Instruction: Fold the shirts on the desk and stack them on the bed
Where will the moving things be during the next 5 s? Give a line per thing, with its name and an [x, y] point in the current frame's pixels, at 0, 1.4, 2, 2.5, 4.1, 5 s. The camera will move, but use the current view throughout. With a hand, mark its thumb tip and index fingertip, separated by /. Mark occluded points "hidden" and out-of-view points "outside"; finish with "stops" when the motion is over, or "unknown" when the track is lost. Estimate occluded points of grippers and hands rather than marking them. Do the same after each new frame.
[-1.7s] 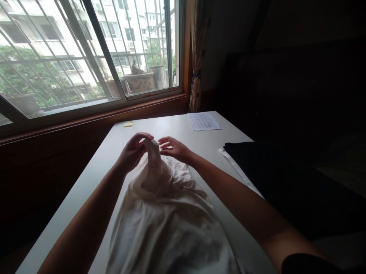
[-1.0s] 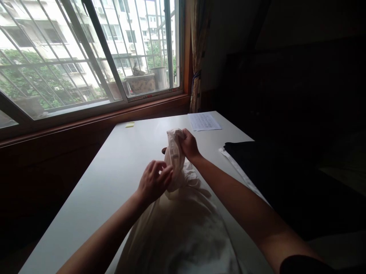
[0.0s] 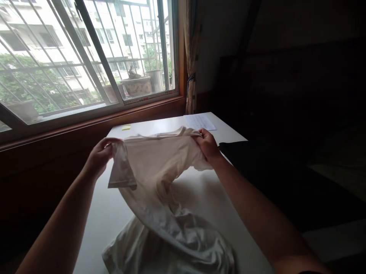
white T-shirt: [160, 198] [158, 197] [166, 196] [172, 199] [172, 225] [169, 219]
left hand: [116, 144]/[118, 140] [134, 178]/[136, 170] [117, 171]/[121, 168] [126, 193]/[123, 179] unknown
right hand: [193, 134]/[196, 138] [162, 195]/[163, 192] [181, 170]/[182, 170] [197, 225]/[180, 195] [213, 197]/[215, 200] [213, 156]/[211, 152]

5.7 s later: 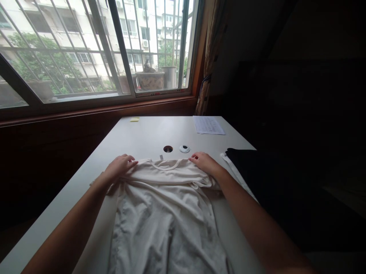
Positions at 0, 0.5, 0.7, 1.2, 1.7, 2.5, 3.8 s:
white T-shirt: [167, 215] [166, 210] [167, 213] [166, 212] [166, 205] [166, 202] [160, 200]
left hand: [137, 163]/[134, 164] [137, 154]/[137, 154] [143, 166]/[145, 154] [145, 162]/[144, 164] [145, 145]/[145, 144] [151, 156]/[154, 154] [140, 156]/[140, 149]
right hand: [190, 160]/[191, 160] [190, 153]/[192, 153] [185, 169]/[183, 159] [184, 166]/[184, 166] [188, 142]/[186, 140] [178, 152]/[176, 150] [204, 154]/[207, 155]

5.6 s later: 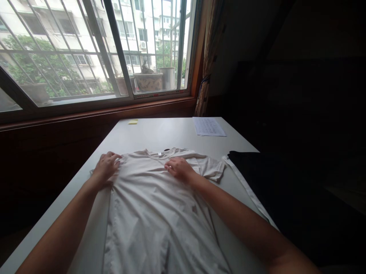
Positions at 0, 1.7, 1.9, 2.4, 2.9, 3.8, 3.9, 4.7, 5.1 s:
white T-shirt: [160, 209] [162, 207] [161, 206] [162, 205] [160, 202] [162, 211] [162, 212] [162, 205] [161, 204]
left hand: [119, 162]/[121, 159] [141, 155]/[147, 152] [143, 155]/[146, 154] [147, 152]/[147, 151] [146, 157]/[147, 152] [147, 168]/[147, 158] stops
right hand: [166, 168]/[166, 167] [179, 157]/[176, 149] [180, 156]/[177, 148] [181, 155]/[179, 148] [184, 155]/[182, 149] [186, 168]/[182, 159] [186, 168]/[182, 160] [181, 160]/[179, 159] [180, 162]/[178, 161]

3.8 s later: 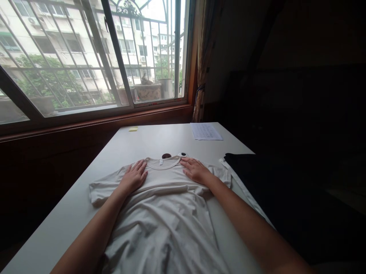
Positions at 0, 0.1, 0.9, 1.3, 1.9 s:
white T-shirt: [162, 215] [162, 216] [161, 209] stops
right hand: [184, 171]/[180, 163] [185, 171]/[181, 164] [180, 164]/[177, 163] [179, 165]/[176, 164] [179, 159]/[176, 160]

